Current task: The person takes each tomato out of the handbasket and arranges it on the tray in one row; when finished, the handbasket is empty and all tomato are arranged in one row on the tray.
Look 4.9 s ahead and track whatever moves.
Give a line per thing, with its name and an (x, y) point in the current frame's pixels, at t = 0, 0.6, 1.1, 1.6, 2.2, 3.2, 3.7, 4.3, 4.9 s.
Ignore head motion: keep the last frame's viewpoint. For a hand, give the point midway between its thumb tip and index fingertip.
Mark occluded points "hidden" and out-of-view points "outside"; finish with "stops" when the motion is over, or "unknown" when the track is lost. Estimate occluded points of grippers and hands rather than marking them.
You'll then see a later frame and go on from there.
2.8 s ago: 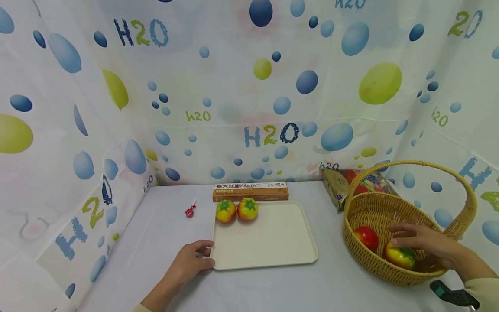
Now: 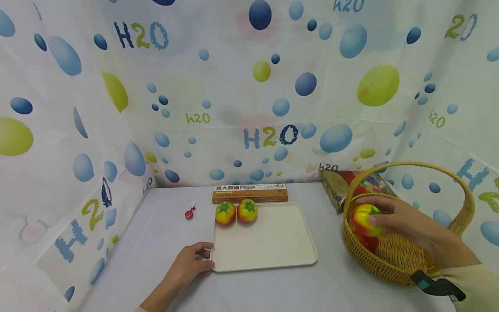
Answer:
yellow-red tomato with green leaves: (366, 220) (318, 205) (294, 199) (283, 196) (273, 205) (267, 210) stops
right hand: (355, 209) (308, 196) (283, 189) (272, 188) (263, 197) (256, 202) (257, 201) (271, 191) (322, 192)

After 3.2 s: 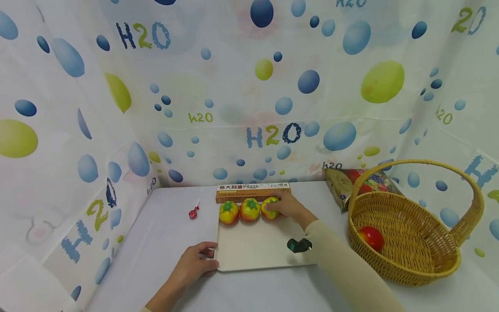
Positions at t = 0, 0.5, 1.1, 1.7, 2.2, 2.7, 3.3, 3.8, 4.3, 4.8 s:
yellow-red tomato with green leaves: (371, 239) (371, 239) (371, 239) (371, 239) (371, 239) (371, 239) (371, 239) (371, 239) (368, 234) (368, 228)
right hand: (259, 201) (260, 200) (274, 191) (326, 191) (373, 185) (378, 193) (368, 213) (361, 223) (359, 229) (361, 224)

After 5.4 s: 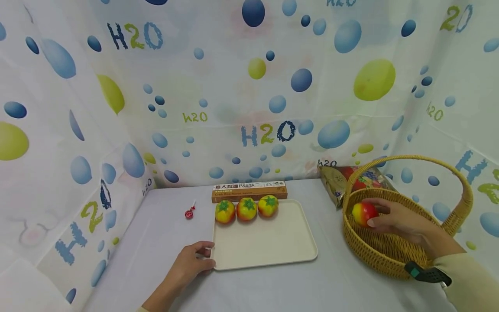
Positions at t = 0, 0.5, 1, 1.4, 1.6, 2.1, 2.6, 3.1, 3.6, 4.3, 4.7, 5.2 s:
yellow-red tomato with green leaves: (365, 215) (364, 210) (353, 210) (329, 201) (318, 196) (302, 196) (295, 200) (291, 203) (289, 205) (288, 205) (289, 207) hidden
right hand: (359, 211) (358, 207) (346, 207) (323, 198) (313, 193) (296, 192) (290, 198) (286, 202) stops

